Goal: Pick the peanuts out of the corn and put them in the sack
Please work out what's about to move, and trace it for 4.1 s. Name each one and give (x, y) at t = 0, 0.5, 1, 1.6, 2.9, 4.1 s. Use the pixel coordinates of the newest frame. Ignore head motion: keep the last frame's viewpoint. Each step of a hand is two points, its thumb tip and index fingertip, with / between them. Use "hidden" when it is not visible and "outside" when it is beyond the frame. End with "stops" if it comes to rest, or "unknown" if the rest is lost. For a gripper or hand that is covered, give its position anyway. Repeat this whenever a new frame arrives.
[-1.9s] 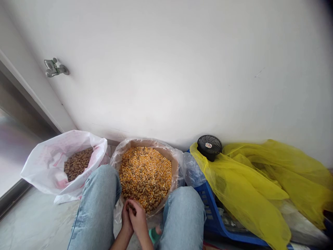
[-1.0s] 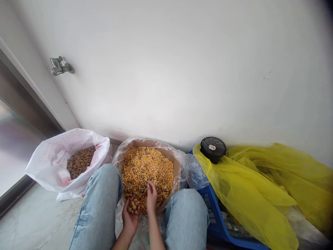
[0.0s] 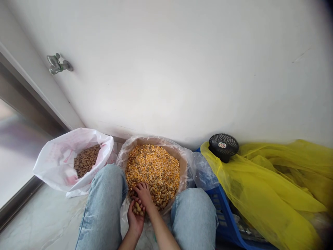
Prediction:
right hand: (133, 196)/(133, 190) (135, 194)/(131, 192) (134, 195)/(131, 194) (134, 197)/(130, 194) (156, 188)/(155, 186) (158, 194)/(155, 194)

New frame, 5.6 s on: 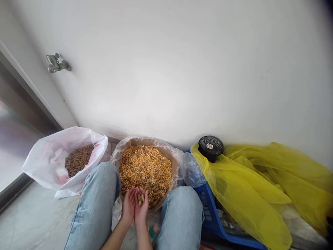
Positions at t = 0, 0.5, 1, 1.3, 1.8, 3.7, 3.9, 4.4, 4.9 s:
handful of peanuts: (140, 199) (131, 203) (128, 202) (128, 203) (128, 202) (129, 206) (130, 206) stops
left hand: (130, 192)/(133, 188) (129, 196)/(129, 195) (127, 197)/(127, 194) (127, 198)/(127, 195) (127, 198)/(127, 195) (130, 198)/(129, 198) (130, 197)/(130, 196) stops
right hand: (146, 193)/(142, 190) (144, 193)/(139, 191) (136, 199)/(135, 191) (137, 199)/(136, 192) (139, 198)/(141, 190) (135, 197)/(130, 195) (139, 195)/(135, 192) (147, 194)/(143, 190) (153, 190)/(149, 185)

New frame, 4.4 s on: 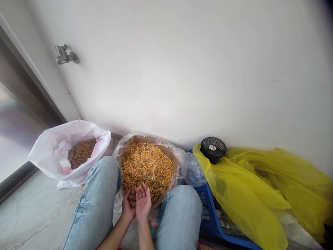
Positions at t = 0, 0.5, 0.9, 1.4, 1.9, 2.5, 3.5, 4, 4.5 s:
right hand: (148, 190)/(145, 186) (154, 186)/(151, 182) (156, 187)/(155, 182) (144, 192)/(142, 191) (146, 192)/(146, 184) (139, 194)/(139, 190) (139, 190)/(136, 188) (141, 189)/(140, 186) (136, 194)/(134, 190)

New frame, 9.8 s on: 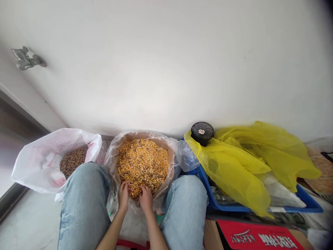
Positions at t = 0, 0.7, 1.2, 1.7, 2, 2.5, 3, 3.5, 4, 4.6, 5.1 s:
handful of peanuts: hidden (131, 190) (131, 190) (131, 190) (131, 191) (132, 189) (132, 189) (131, 189) (132, 188) (138, 167) (142, 150)
left hand: (130, 182)/(131, 180) (129, 184)/(131, 184) (129, 184)/(130, 183) (130, 185)/(130, 183) (130, 185)/(131, 183) (130, 184)/(132, 183) (130, 185)/(131, 183) (130, 185)/(131, 183) (131, 185)/(131, 183) (138, 161)/(140, 162) (142, 146)/(143, 146)
right hand: (143, 195)/(139, 188) (137, 191)/(134, 184) (138, 197)/(135, 192) (139, 192)/(136, 188) (136, 189)/(134, 185) (144, 191)/(142, 186) (141, 189)/(140, 186) (138, 189)/(135, 187) (143, 188)/(142, 184) (146, 176)/(142, 174) (149, 185)/(145, 180)

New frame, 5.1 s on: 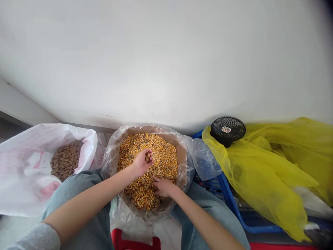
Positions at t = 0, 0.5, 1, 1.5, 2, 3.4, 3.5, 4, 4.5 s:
handful of peanuts: (149, 157) (146, 160) (146, 165) (146, 163) (153, 162) (154, 160) (153, 159) (152, 154) (146, 157)
left hand: (149, 151)/(151, 152) (147, 153)/(148, 154) (147, 160)/(150, 160) (146, 156)/(148, 156) (153, 157)/(155, 156) (154, 154)/(155, 154) (153, 155)/(154, 154) (153, 148)/(154, 149) (146, 152)/(148, 152)

